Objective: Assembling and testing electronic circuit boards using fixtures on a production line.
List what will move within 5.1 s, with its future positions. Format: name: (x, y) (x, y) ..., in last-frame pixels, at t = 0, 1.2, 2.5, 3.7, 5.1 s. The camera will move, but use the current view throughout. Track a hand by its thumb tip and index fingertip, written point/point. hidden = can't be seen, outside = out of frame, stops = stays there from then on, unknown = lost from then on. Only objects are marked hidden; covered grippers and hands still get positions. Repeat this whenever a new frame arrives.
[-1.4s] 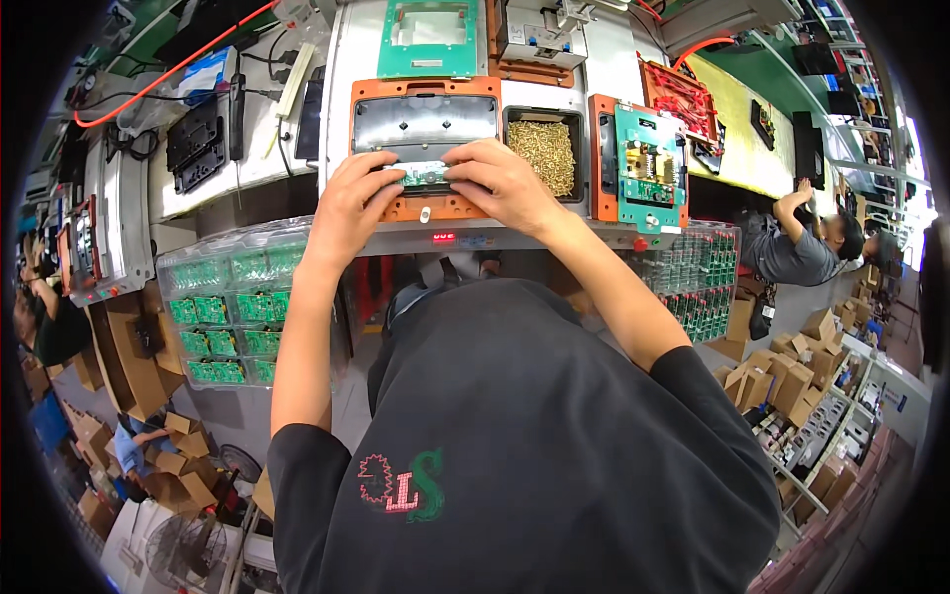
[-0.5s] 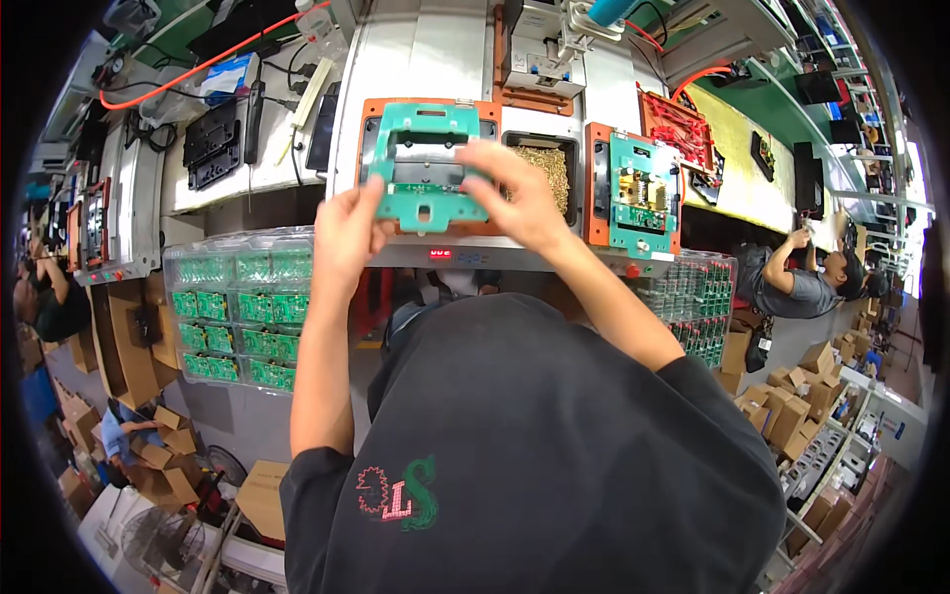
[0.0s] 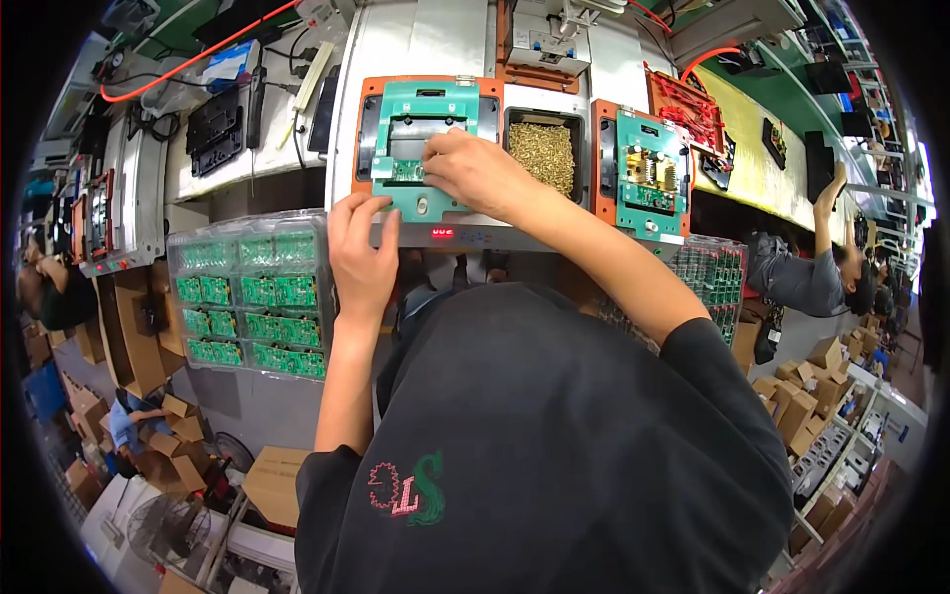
green hinged fixture lid: (425, 146) (502, 48) stops
green hinged fixture lid: (650, 174) (650, 174) (650, 174) (650, 174) (675, 70)
small green circuit board: (413, 171) (505, 70) stops
yellow power circuit board: hidden hidden (404, 172) (507, 43) (507, 43)
left hand: (394, 214)/(386, 199) (212, 198)/(208, 190) (369, 190)/(388, 172) (349, 230)/(327, 201) (397, 216)/(402, 197)
right hand: (433, 182)/(431, 172) (482, 216)/(475, 205) (445, 216)/(440, 173) (607, 225)/(607, 225) (685, 103)/(686, 92)

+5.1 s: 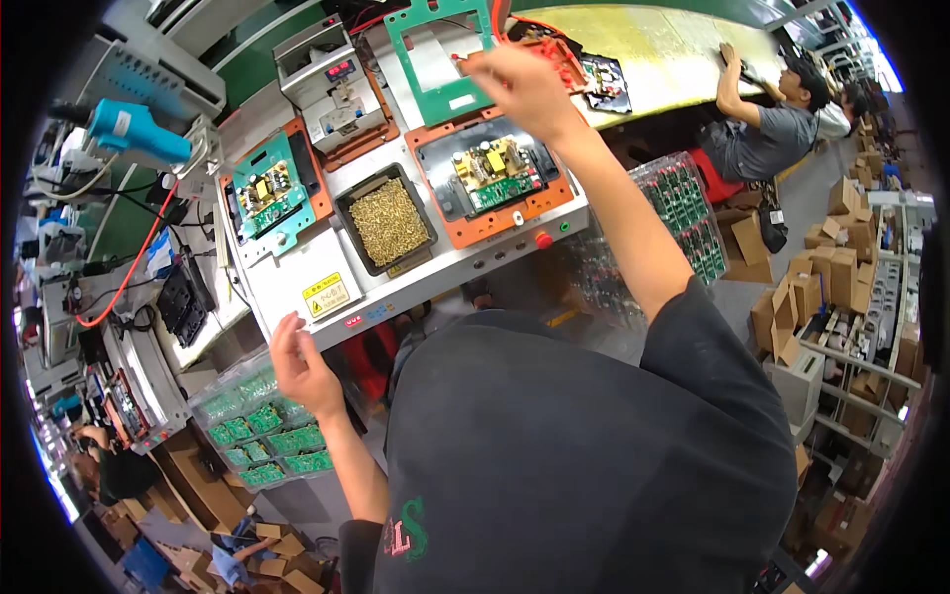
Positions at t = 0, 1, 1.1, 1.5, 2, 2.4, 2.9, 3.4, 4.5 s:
black housing with circuit boards: (487, 166) (393, 301) (386, 322) (367, 304) (349, 293) (343, 309) (332, 339) (345, 348) (631, 125)
red connector cable: hidden hidden hidden hidden (462, 182) (410, 260) (401, 276) (382, 292) hidden
left hand: (300, 333)/(295, 318) (387, 339)/(362, 299) (385, 354)/(360, 317) (373, 339)/(347, 305) (361, 326)/(326, 296) (380, 332)/(337, 310) (388, 354)/(345, 346) (385, 364)/(358, 359) (475, 318)/(472, 277)
right hand: (476, 78)/(472, 67) (507, 51)/(505, 44) (481, 69)/(485, 69) (515, 36)/(514, 29) (474, 179)/(456, 187) (429, 265)/(433, 259) (406, 268)/(432, 305) (392, 286)/(430, 314) (675, 148)/(660, 139)

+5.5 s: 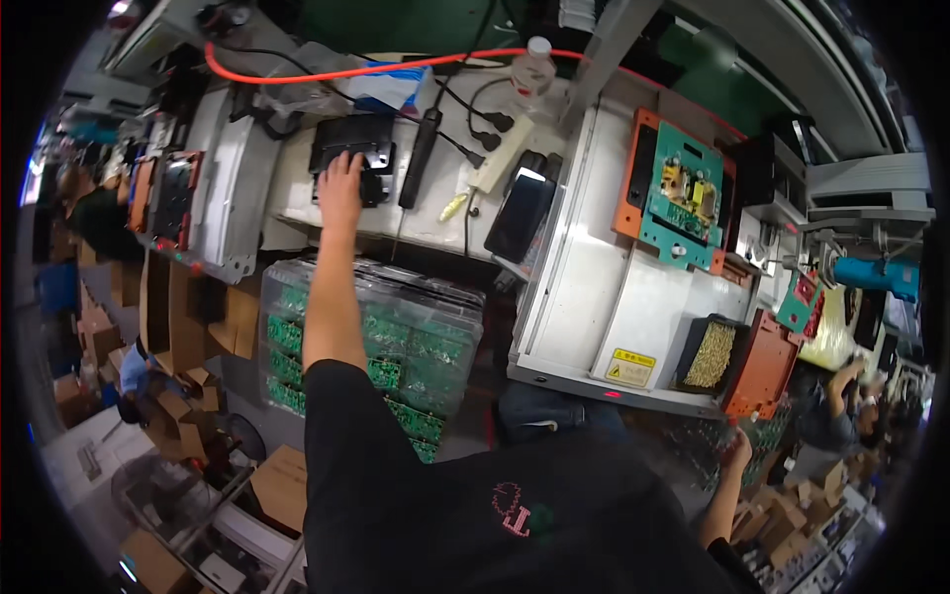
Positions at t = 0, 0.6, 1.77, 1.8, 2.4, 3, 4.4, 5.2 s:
black plastic housing: (353, 148) (522, 290) (774, 370) stops
red connector cable: hidden hidden hidden hidden (838, 310) hidden (794, 416) (778, 381)
small green circuit board: hidden hidden hidden hidden hidden hidden (794, 446) (780, 393)
left hand: (350, 179)/(356, 154) (505, 295)/(524, 274) (741, 417)/(755, 406) (733, 423)/(746, 412) (386, 370)/(354, 354) (390, 309)/(373, 290) (753, 456)/(775, 438) (751, 381)/(757, 373)
right hand: (741, 428)/(736, 426) (744, 424)/(741, 421) (811, 283)/(810, 272) (818, 280)/(816, 268) (855, 300)/(860, 284) (836, 320)/(842, 303) (797, 420)/(794, 407) (767, 383)/(772, 365)

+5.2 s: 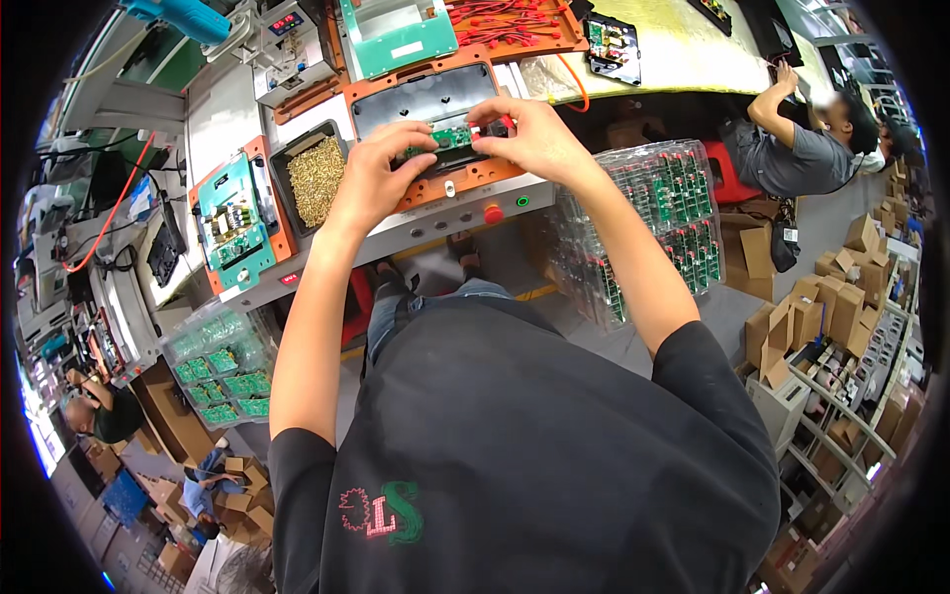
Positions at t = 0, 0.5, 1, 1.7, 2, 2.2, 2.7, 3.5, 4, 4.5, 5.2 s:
green hinged fixture lid: (398, 25) (398, 25) (387, 28) (430, 126) (429, 128) (433, 129) (377, 45) stops
red connector cable: (505, 125) (503, 136) hidden hidden hidden (535, 124) (472, 225) (246, 299) (410, 125) (468, 143) (532, 168)
small green circuit board: (453, 137) (446, 150) (434, 155) (440, 153) (436, 156) (371, 67) stops
yellow power circuit board: hidden hidden hidden hidden hidden hidden hidden (217, 369) (349, 168) (435, 125) (370, 38)
left hand: (429, 158)/(429, 144) (429, 183)/(430, 161) (337, 148)/(388, 152) (458, 197)/(448, 179) (455, 200)/(451, 184) (449, 200)/(451, 187) (325, 247)/(320, 237) (217, 377)/(222, 369) (332, 208)/(315, 175) (419, 152)/(410, 127) (418, 241)/(403, 248)
right hand: (475, 140)/(468, 116) (485, 155)/(480, 131) outside (487, 164)/(478, 140) (477, 160)/(467, 137) (506, 124)/(503, 106) (481, 229)/(457, 222) (258, 326)/(247, 322) (407, 179)/(384, 137) (460, 139)/(456, 110) (534, 180)/(514, 165)

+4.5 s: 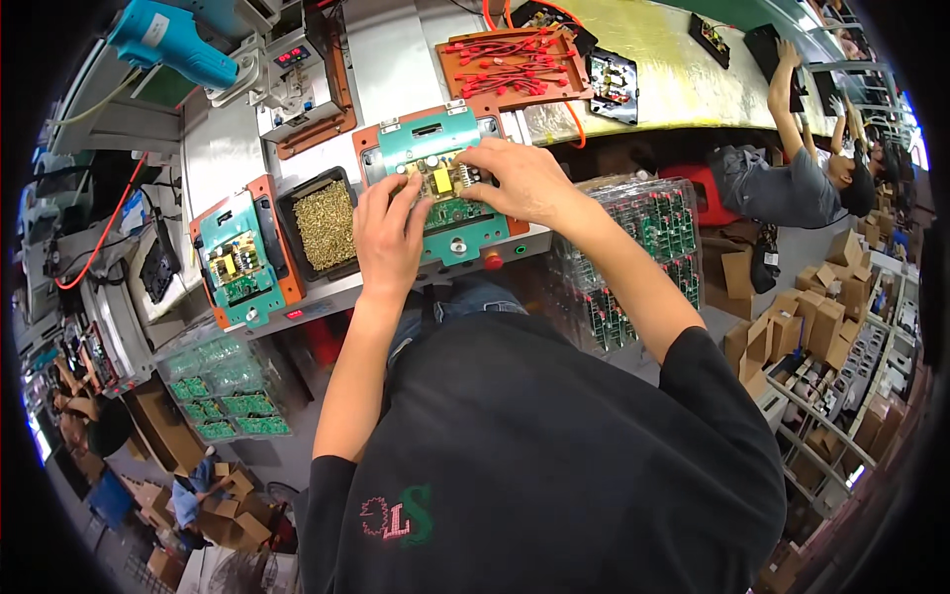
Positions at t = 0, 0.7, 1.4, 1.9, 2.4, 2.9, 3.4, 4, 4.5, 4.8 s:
small green circuit board: (245, 285) (245, 285) (245, 285) (245, 285) (245, 285) (239, 364) (215, 390) hidden hidden hidden
yellow power circuit board: (235, 260) (235, 260) (235, 260) (235, 260) (235, 260) (233, 331) (206, 347) (235, 388) (249, 379) (254, 375)
black plastic housing: (239, 261) (239, 261) (239, 261) (239, 261) (278, 233) (230, 313) (203, 333) (225, 386) (238, 376) (246, 372)
red connector cable: (478, 206) (534, 226) (406, 309) (307, 336) (251, 194) (194, 293) (196, 320) (198, 368) (199, 382) (204, 371)
yellow power circuit board: (444, 178) (410, 63) stops
left hand: (427, 202)/(419, 179) (419, 278)/(405, 286) (264, 314)/(250, 312) (267, 328)/(254, 319) (152, 258)/(140, 248) (233, 351)/(220, 318) (214, 371)/(188, 345) (259, 395)/(223, 397) (264, 390)/(243, 391) (265, 389)/(238, 386)
right hand: (467, 191)/(463, 160) (536, 238)/(518, 220) (412, 318)/(405, 307) (313, 346)/(307, 334) (253, 201)/(261, 191) (201, 304)/(196, 287) (200, 325)/(200, 312) (199, 371)/(201, 361) (198, 384)/(197, 375) (203, 372)/(205, 363)

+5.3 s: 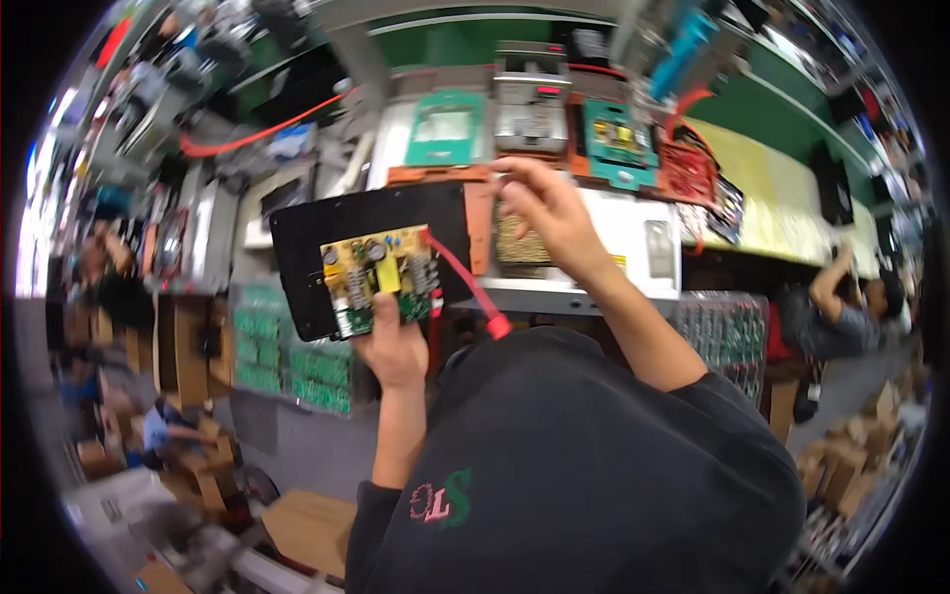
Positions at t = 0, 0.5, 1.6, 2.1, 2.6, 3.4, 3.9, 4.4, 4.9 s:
small green circuit board: (378, 316) (724, 283) hidden hidden hidden hidden hidden hidden hidden
yellow power circuit board: (380, 270) (732, 255) hidden hidden hidden hidden hidden hidden hidden
black plastic housing: (371, 258) (738, 261) hidden hidden hidden hidden hidden hidden hidden
black plastic housing: (281, 212) (281, 212) (283, 216) (265, 218) (433, 222) (409, 212) (430, 218) stops
small green circuit board: hidden hidden hidden hidden hidden (723, 325) (745, 320) (481, 275) (424, 252)
left hand: (381, 296)/(345, 263) (556, 314)/(562, 283) (297, 248)/(290, 225) (266, 233)/(259, 224) (412, 266)/(419, 252) (380, 246)/(387, 226) (424, 291)/(430, 282) (465, 276)/(475, 266) (408, 214)/(417, 211)
right hand: (508, 186)/(490, 167) (743, 294)/(746, 291) (724, 314)/(717, 312) (710, 321)/(708, 315) (728, 306)/(724, 298) (729, 328)/(731, 322) (756, 315)/(758, 316) (496, 271)/(497, 258) (440, 235)/(438, 257)

